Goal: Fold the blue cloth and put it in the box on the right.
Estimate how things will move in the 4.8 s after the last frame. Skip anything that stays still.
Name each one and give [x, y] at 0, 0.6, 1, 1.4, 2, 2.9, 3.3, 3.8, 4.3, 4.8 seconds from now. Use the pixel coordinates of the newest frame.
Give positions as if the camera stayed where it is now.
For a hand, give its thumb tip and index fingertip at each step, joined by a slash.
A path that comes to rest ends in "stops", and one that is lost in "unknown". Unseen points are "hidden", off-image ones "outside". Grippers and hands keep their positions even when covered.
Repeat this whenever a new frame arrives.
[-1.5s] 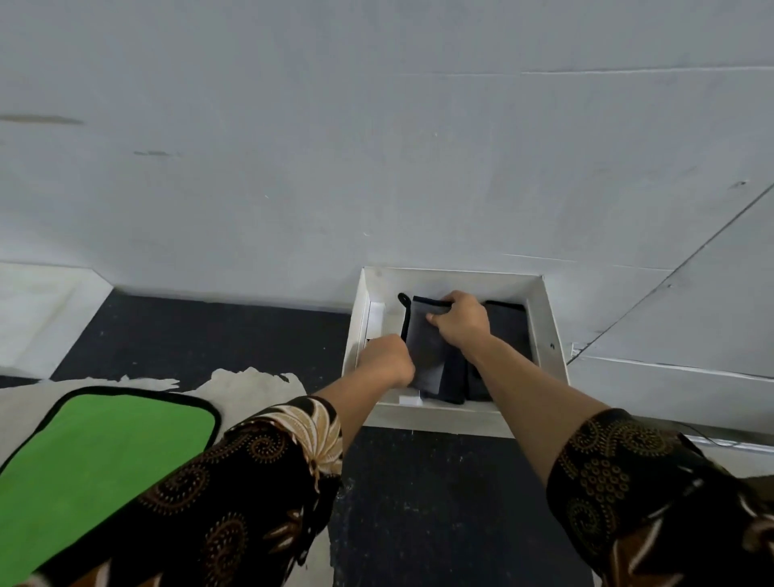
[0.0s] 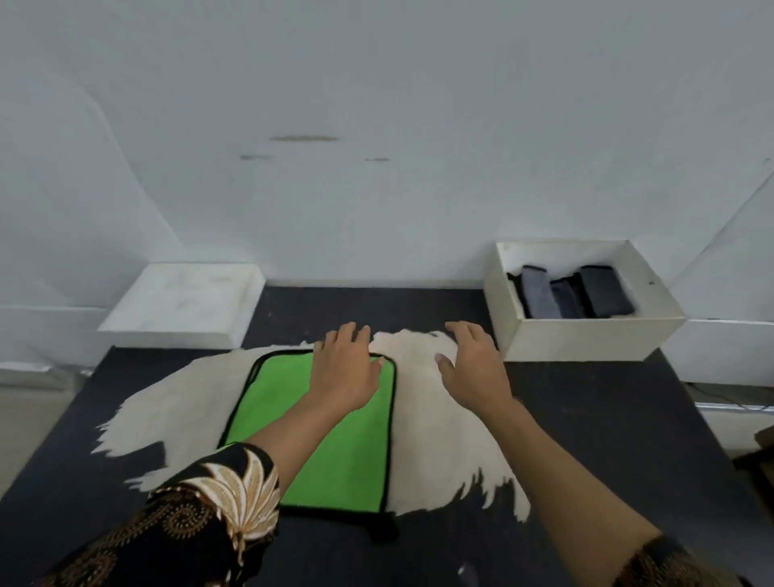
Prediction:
green cloth with grey back: [324, 436] [324, 436] [324, 436] [303, 427] [303, 418] [301, 403] [297, 405] [298, 404] [362, 377] [492, 341]
left hand: [382, 354]/[365, 322] [231, 524]/[247, 475] [246, 518]/[246, 483] [266, 506]/[265, 484] [226, 495]/[238, 485] [203, 426]/[213, 429] [221, 442]/[210, 441] [221, 411]/[223, 412] [276, 377]/[284, 352] [394, 336]/[390, 302]
right hand: [437, 355]/[449, 326] [333, 523]/[343, 484] [344, 518]/[343, 492] [350, 506]/[345, 486] [355, 491]/[351, 477] [374, 427]/[366, 424] [366, 433]/[367, 437] [379, 443]/[364, 421] [439, 379]/[428, 357] [611, 362]/[606, 315]

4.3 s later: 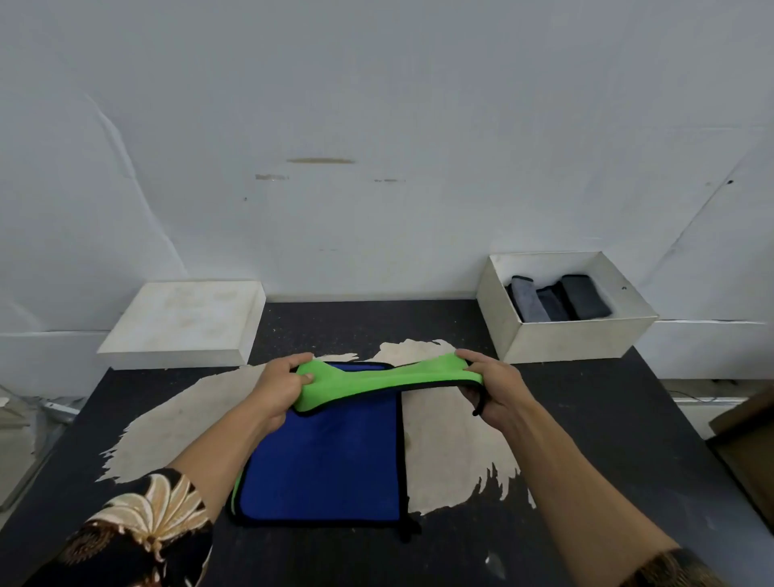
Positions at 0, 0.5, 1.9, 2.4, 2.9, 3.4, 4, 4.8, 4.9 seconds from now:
green cloth with grey back: [389, 378] [516, 336] [545, 473] [546, 473] [546, 473] [546, 473] [549, 468] [531, 439] [529, 440]
left hand: [309, 382]/[312, 358] [429, 335]/[423, 304] [487, 554]/[472, 528] [476, 531]/[464, 484] [521, 517]/[500, 466] outside/[494, 548] [484, 536]/[486, 528] [456, 407]/[451, 406] [454, 411]/[448, 412]
right hand: [466, 374]/[454, 355] [619, 348]/[612, 309] [633, 512]/[636, 484] [520, 467]/[514, 428] [584, 463]/[593, 430] [632, 566]/[604, 552] [647, 530]/[638, 524] [595, 403]/[600, 400] [588, 404]/[595, 396]

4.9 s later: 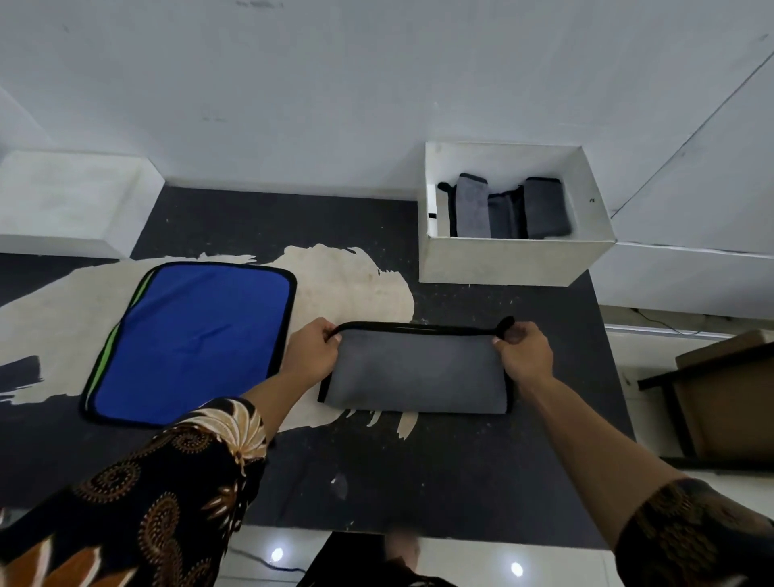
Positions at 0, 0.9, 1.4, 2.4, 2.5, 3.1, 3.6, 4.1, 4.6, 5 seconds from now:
green cloth with grey back: [418, 369] [413, 368] [416, 369] [422, 380] [438, 380] [458, 385] [460, 384] [470, 408] [442, 387] [414, 377]
left hand: [337, 332]/[334, 332] [332, 385]/[314, 345] [399, 391]/[384, 344] [341, 384]/[339, 382] [356, 377]/[356, 372] [424, 383]/[421, 350] [448, 400]/[451, 361] [540, 358]/[517, 373] [450, 347]/[451, 347] [392, 370]/[396, 361]
right hand: [496, 338]/[511, 330] [503, 394]/[513, 362] [429, 381]/[445, 343] [506, 396]/[511, 400] [519, 393]/[524, 394] [532, 411]/[540, 406] [534, 403]/[545, 398] [509, 398]/[505, 374] [462, 406]/[469, 398] [405, 413]/[404, 413]

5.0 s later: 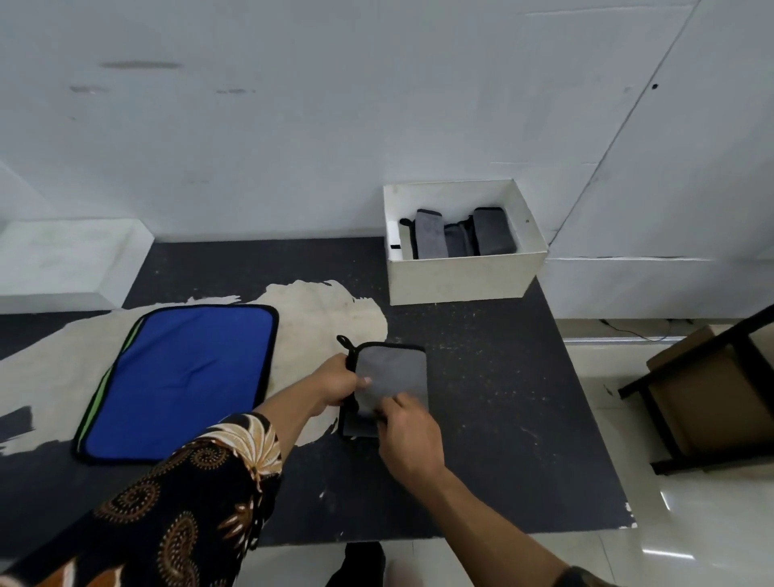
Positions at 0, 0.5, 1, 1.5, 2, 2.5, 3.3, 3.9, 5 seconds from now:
green cloth with grey back: [387, 385] [383, 390] [381, 392] [381, 394] [381, 394] [413, 407] [460, 421] [426, 413] [413, 414]
left hand: [367, 381]/[369, 372] [342, 394]/[341, 364] [356, 394]/[331, 359] [360, 419]/[358, 369] [370, 423]/[365, 377] [371, 414]/[376, 387] [476, 392]/[451, 371] [424, 364]/[419, 368] [396, 377]/[384, 391]
right hand: [382, 419]/[381, 419] [376, 438]/[365, 419] [393, 427]/[396, 409] [391, 446]/[399, 402] [392, 398]/[406, 360] [447, 408]/[453, 406] [474, 423]/[476, 403] [449, 465]/[446, 436] [430, 462]/[415, 445]

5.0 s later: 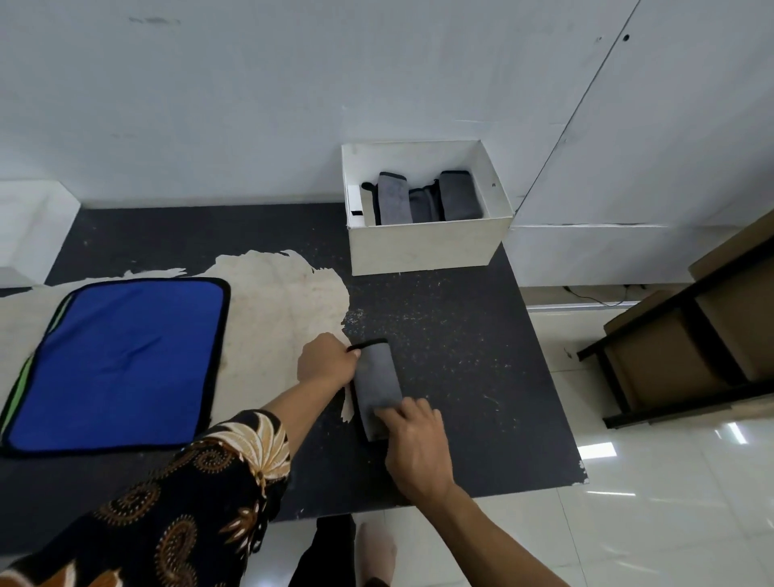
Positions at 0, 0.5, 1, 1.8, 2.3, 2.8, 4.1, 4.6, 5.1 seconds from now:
green cloth with grey back: [376, 387] [383, 389] [381, 391] [381, 385] [375, 390] [363, 289] [377, 180] [363, 203] [369, 201]
left hand: [358, 350]/[346, 364] [381, 386]/[367, 360] [368, 387]/[359, 346] [371, 424]/[355, 401] [362, 433]/[361, 397] [331, 300]/[327, 254] [351, 209]/[347, 196] [345, 206]/[336, 191] [345, 210]/[334, 197]
right hand: [393, 434]/[378, 418] [382, 420]/[392, 403] [376, 461]/[375, 450] [373, 421]/[374, 353] [360, 399]/[377, 389] [354, 277]/[366, 274] [380, 156]/[385, 162] [377, 183]/[378, 183] [391, 202]/[384, 190]

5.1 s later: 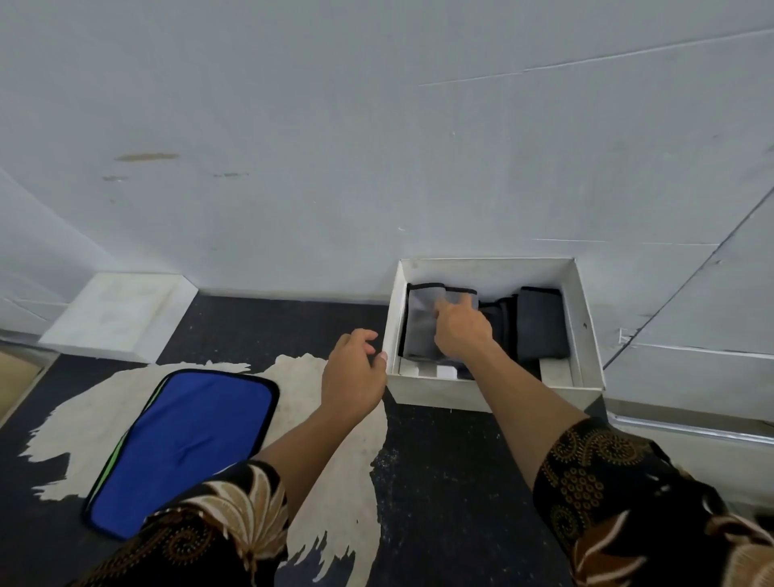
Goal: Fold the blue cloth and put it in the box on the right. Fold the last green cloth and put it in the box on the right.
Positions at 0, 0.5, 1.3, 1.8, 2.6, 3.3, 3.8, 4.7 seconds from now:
blue cloth with grey back: [185, 445] [185, 445] [185, 445] [185, 445] [179, 453] [184, 430] [191, 437] [183, 423]
left hand: [380, 349]/[372, 331] [341, 363]/[334, 339] [106, 497]/[111, 470] [97, 547]/[113, 498] [109, 548]/[129, 522] [108, 498]/[116, 473] [120, 504]/[127, 496] [125, 467]/[130, 451]
right hand: [447, 327]/[444, 308] [399, 348]/[418, 328] [176, 501]/[196, 470] [154, 553]/[169, 516] [149, 550]/[162, 529] [188, 501]/[194, 487] [187, 508]/[200, 507] [147, 478]/[167, 479]

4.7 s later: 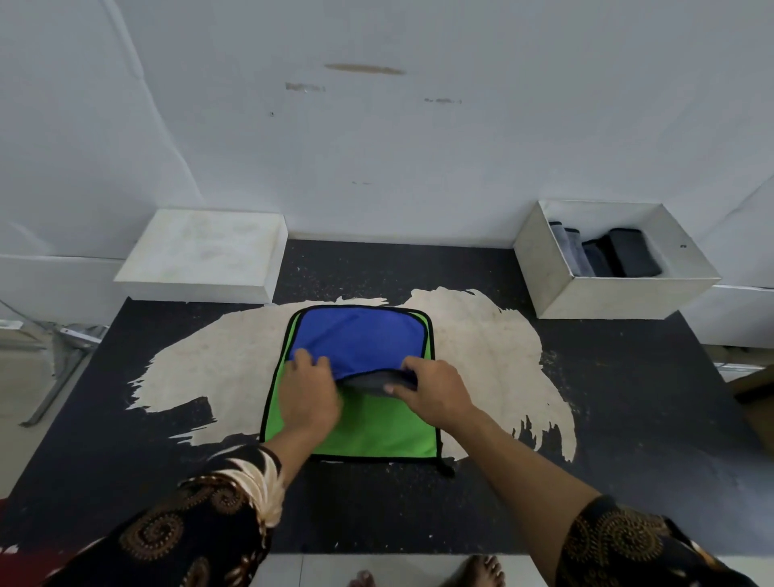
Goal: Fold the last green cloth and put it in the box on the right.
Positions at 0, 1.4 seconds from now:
blue cloth with grey back: [360, 346] [377, 328]
left hand: [325, 387]/[323, 373] [324, 303]/[315, 318]
right hand: [386, 382]/[404, 381] [443, 307]/[435, 324]

